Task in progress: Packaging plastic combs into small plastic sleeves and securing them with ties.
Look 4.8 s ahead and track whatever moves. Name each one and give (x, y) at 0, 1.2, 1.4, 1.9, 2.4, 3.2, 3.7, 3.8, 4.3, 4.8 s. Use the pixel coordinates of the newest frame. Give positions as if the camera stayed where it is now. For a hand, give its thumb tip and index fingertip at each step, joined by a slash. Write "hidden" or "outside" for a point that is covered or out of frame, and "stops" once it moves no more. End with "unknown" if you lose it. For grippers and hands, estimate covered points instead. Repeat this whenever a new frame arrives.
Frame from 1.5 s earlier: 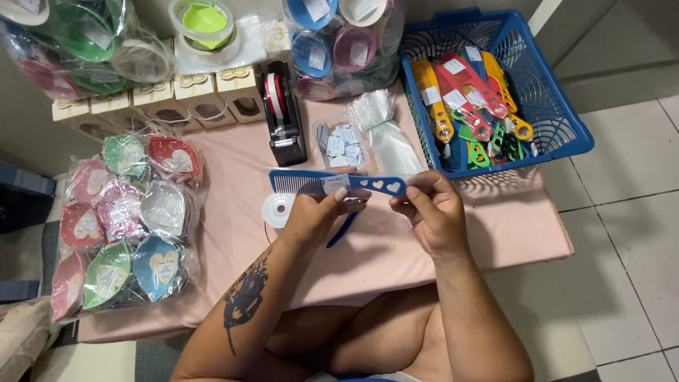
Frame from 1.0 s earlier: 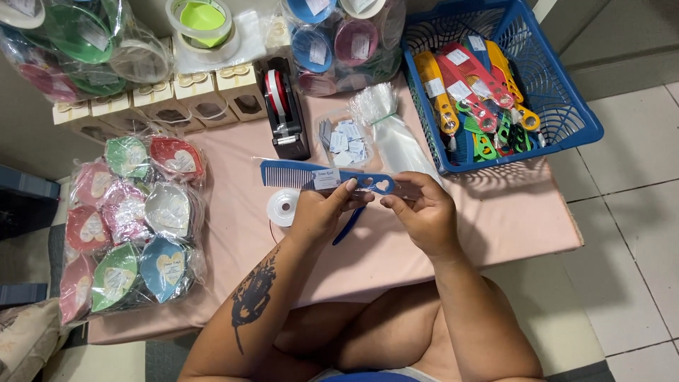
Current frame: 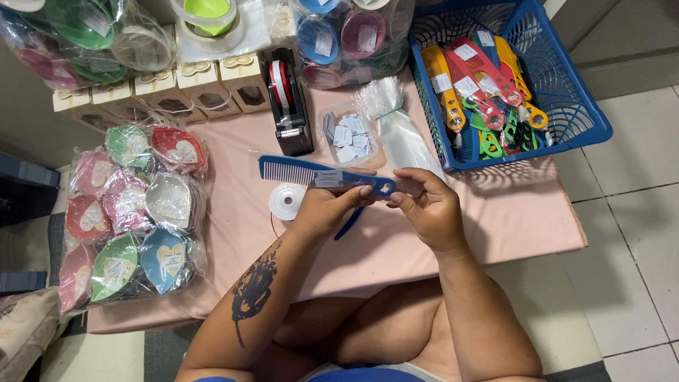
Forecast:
blue comb in clear plastic sleeve: (328, 178) (328, 186) (324, 199) (311, 195) stops
blue-handled wire cutters: (349, 219) (349, 219) (349, 219) (341, 211) (358, 224) (363, 229) (345, 237) (355, 230) (353, 216) (345, 220)
left hand: (368, 188)/(368, 186) (280, 245)/(285, 231) (293, 238)/(292, 226) (289, 234)/(286, 225) (288, 231)/(293, 227) (281, 230)/(281, 218) (279, 231)/(275, 212) stops
right hand: (390, 194)/(396, 173) (385, 172)/(385, 158) (360, 202)/(357, 195) (333, 230)/(342, 226) (364, 240)/(360, 236) (353, 256)/(364, 222) (356, 233)/(338, 219) (350, 233)/(339, 213) (352, 215)/(342, 198) (337, 235)/(333, 205)

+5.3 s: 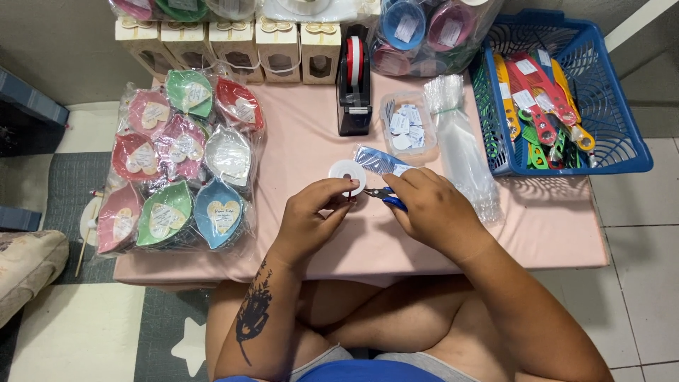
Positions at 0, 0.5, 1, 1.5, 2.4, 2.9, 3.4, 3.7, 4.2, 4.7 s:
blue-handled wire cutters: (390, 197) (382, 196) (379, 196) (378, 198) (378, 199) (379, 201) (379, 196) (376, 194) (371, 201) (368, 205)
left hand: (349, 204)/(356, 183) (351, 205)/(358, 185) (352, 205)/(359, 185) (353, 208)/(360, 187) (355, 208)/(358, 184) (355, 209)/(355, 179) (347, 200)/(352, 195) (349, 200)/(356, 198) (348, 199)/(355, 198) (346, 199)/(346, 204)
right hand: (395, 201)/(388, 176) (383, 196)/(380, 176) (381, 197)/(380, 182) (382, 198)/(381, 186) (386, 200)/(387, 190) (388, 206)/(394, 195) (384, 195)/(393, 190) (377, 187)/(391, 187) (369, 197)/(386, 201) (363, 202)/(381, 205)

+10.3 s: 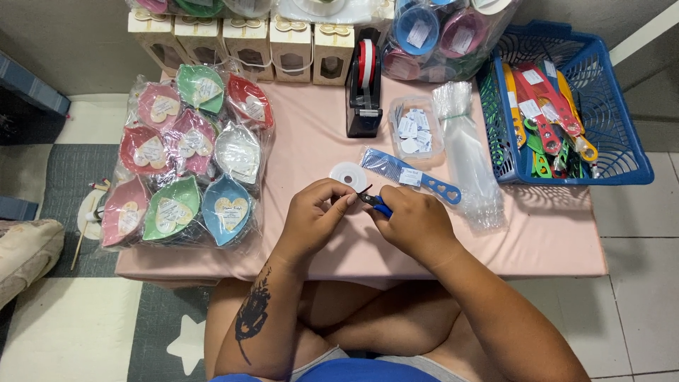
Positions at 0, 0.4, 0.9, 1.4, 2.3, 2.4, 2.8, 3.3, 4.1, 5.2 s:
blue-handled wire cutters: (379, 206) (377, 209) (366, 216) (364, 218) (364, 217) (364, 218) (367, 215) (369, 220) (370, 214) (432, 219)
short red twist tie: (365, 190) (362, 189) (356, 190) (355, 191) (357, 191) (357, 194) (360, 195) (359, 195) (360, 195) (382, 206)
left hand: (357, 200)/(359, 200) (353, 193)/(360, 202) (349, 193)/(352, 205) (349, 195)/(350, 209) (348, 195)/(352, 209) (349, 199)/(350, 214) (351, 200)/(350, 213) (352, 202)/(352, 215) (354, 203)/(352, 216) (355, 193)/(359, 187)
right hand: (371, 209)/(391, 211) (366, 215)/(382, 216) (349, 225)/(363, 231) (346, 225)/(360, 233) (346, 226)/(361, 233) (345, 228)/(363, 233) (355, 221)/(373, 225) (354, 230)/(367, 234) (364, 214)/(381, 218) (404, 223)/(413, 198)

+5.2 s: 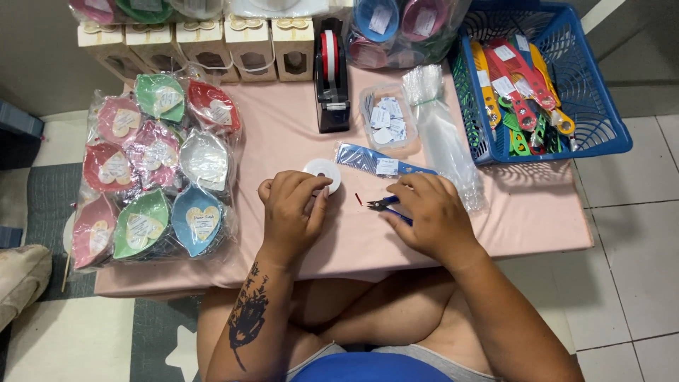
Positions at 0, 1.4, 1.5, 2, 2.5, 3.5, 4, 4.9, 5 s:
blue comb in clear plastic sleeve: (387, 167) (402, 178) (401, 187) (404, 197) (391, 218) (390, 209) (379, 206) (375, 212) (375, 214)
blue-handled wire cutters: (393, 208) (497, 185) stops
short red twist tie: (359, 198) (404, 171) (407, 169) hidden hidden hidden hidden hidden hidden
left hand: (327, 188)/(331, 182) (417, 180)/(407, 178) (422, 172)/(416, 182) (424, 167)/(427, 188) (426, 193)/(429, 208) (421, 192)/(418, 204) (416, 198)/(399, 190) (409, 179)/(407, 178) (410, 182)/(407, 182)
right hand: (381, 213)/(389, 187) (431, 161)/(434, 157) (429, 162)/(436, 159) (430, 165)/(432, 162) (436, 190)/(436, 143) (438, 190)/(438, 167) (431, 176)/(428, 161) (433, 191)/(433, 170) (433, 191)/(434, 182)

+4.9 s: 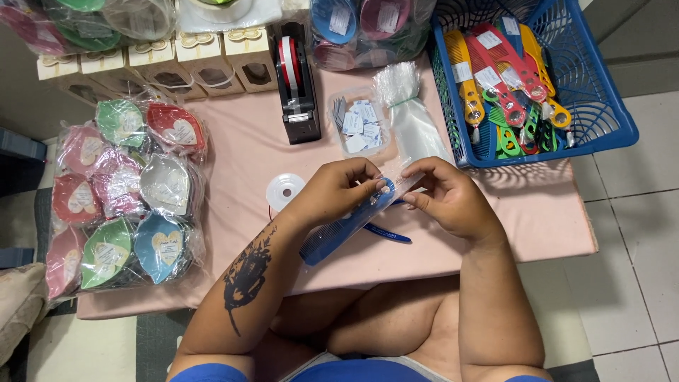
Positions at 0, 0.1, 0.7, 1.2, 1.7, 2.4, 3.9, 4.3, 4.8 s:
blue comb in clear plastic sleeve: (349, 221) (350, 223) (353, 223) (354, 223) (356, 216) (379, 188) (398, 171) (397, 180) (390, 198)
left hand: (379, 187)/(378, 185) (380, 190)/(378, 189) (383, 188)/(381, 190) (381, 190)/(382, 192) (384, 204)/(382, 184) (375, 181)/(380, 178) (381, 191)/(380, 186) (377, 198)/(377, 193) (371, 211)/(373, 206)
right hand: (407, 196)/(406, 174) (407, 196)/(408, 187) (403, 184)/(411, 182) (404, 181)/(418, 174) (402, 180)/(408, 169) (417, 172)/(419, 157) (396, 180)/(398, 183) (410, 169)/(413, 180) (434, 164)/(437, 169)

